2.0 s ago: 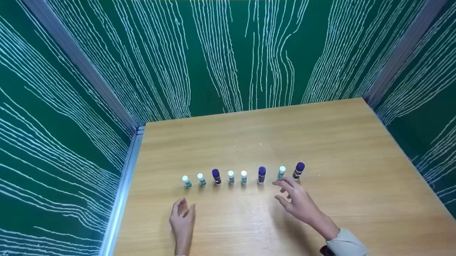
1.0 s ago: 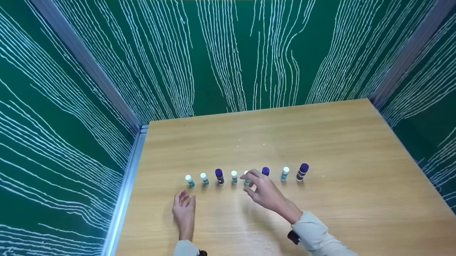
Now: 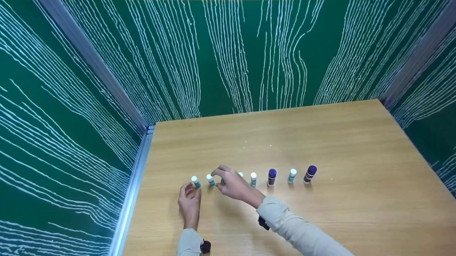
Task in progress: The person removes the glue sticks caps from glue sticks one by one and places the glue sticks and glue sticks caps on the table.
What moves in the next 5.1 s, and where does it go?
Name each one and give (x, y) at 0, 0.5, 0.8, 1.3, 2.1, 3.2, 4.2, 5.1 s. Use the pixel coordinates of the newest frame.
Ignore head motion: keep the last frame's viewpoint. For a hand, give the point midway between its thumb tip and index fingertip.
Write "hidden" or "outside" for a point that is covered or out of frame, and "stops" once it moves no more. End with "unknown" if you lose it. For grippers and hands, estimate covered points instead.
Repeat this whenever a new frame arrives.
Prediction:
teal and white glue stick: (197, 184) (197, 183) (196, 183) (194, 183) (195, 182) (209, 173) (252, 203) (262, 213)
white glue stick cap: (195, 179) (195, 179) (194, 179) (196, 178) (198, 177) (220, 166) (267, 201) (282, 212)
left hand: (205, 185) (207, 183) (208, 181) (206, 181) (205, 180) (219, 173) (256, 206) (266, 216)
right hand: (224, 179) (211, 176) (208, 177) (203, 183) (205, 174) (226, 166) (274, 201) (291, 216)

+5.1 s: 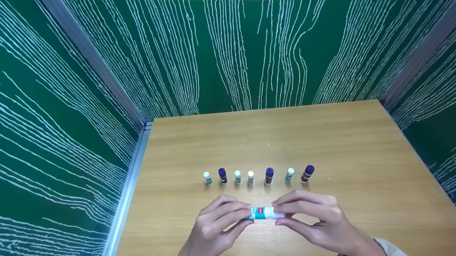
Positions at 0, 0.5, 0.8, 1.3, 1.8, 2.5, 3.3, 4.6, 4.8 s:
teal and white glue stick: (256, 213) (249, 211) (234, 204) (222, 199) (212, 196) (202, 188) (196, 182) stops
white glue stick cap: (276, 213) (285, 216) (287, 214) (297, 208) (309, 198) (320, 196) (326, 203) (329, 214) (330, 215)
left hand: (261, 216) (253, 212) (242, 202) (232, 197) (224, 194) (212, 186) (206, 181) stops
right hand: (286, 217) (293, 218) (297, 214) (304, 208) (315, 197) (327, 195) (333, 201) (335, 213) (335, 214)

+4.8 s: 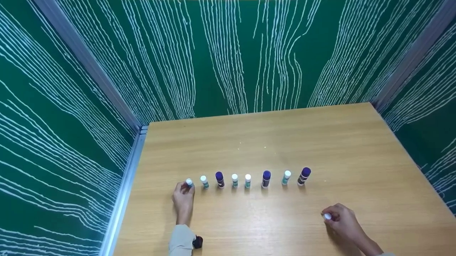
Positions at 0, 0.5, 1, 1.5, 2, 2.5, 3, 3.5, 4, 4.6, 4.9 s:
left hand: (201, 183) (200, 188) (205, 195) (208, 196) (210, 195) (211, 193) (214, 189) (215, 186) stops
right hand: (333, 215) (338, 209) (337, 202) (327, 193) (311, 187) (291, 184) (273, 180) (254, 175) (237, 173) (219, 176) (214, 177)

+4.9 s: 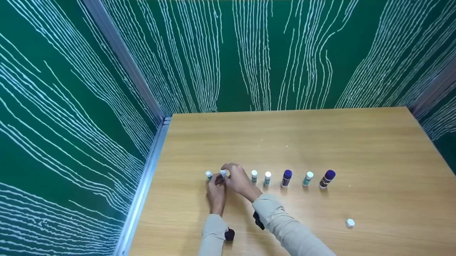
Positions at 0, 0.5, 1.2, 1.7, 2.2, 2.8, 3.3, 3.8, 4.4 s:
teal and white glue stick: (224, 177) (225, 178) (223, 178) (224, 178) (235, 179) (256, 196) (271, 210) stops
white glue stick cap: (223, 172) (224, 173) (225, 175) (232, 175) (247, 176) (275, 193) (291, 208) (294, 211) (303, 211)
left hand: (233, 177) (234, 175) (232, 179) (235, 177) (244, 179) (265, 195) (278, 211) stops
right hand: (233, 172) (233, 173) (232, 175) (237, 175) (255, 174) (287, 193) (304, 210) (308, 215) (316, 215)

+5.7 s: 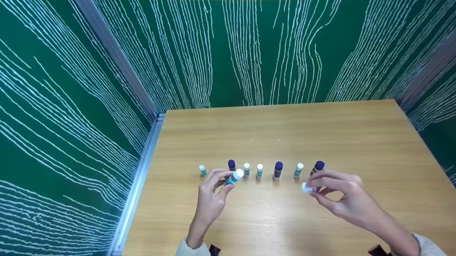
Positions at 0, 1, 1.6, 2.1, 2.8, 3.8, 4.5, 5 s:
teal and white glue stick: (234, 178) (221, 166) (219, 168) (219, 168) stops
white glue stick cap: (309, 188) (320, 192) (320, 200) (319, 207) (318, 212) (319, 216) stops
left hand: (242, 178) (230, 166) (229, 168) (228, 168) (229, 170) (229, 173) (231, 179) (235, 180)
right hand: (318, 191) (326, 194) (327, 200) (325, 205) (324, 213) (323, 213) (321, 199) (306, 186)

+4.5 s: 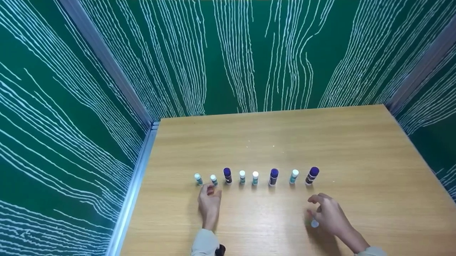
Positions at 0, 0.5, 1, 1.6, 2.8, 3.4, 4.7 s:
left hand: (227, 187) (231, 187) (234, 185) (236, 179) (237, 175) (237, 176) (242, 176)
right hand: (317, 205) (302, 193) (282, 183) (264, 175) (238, 172) (234, 173) (243, 169)

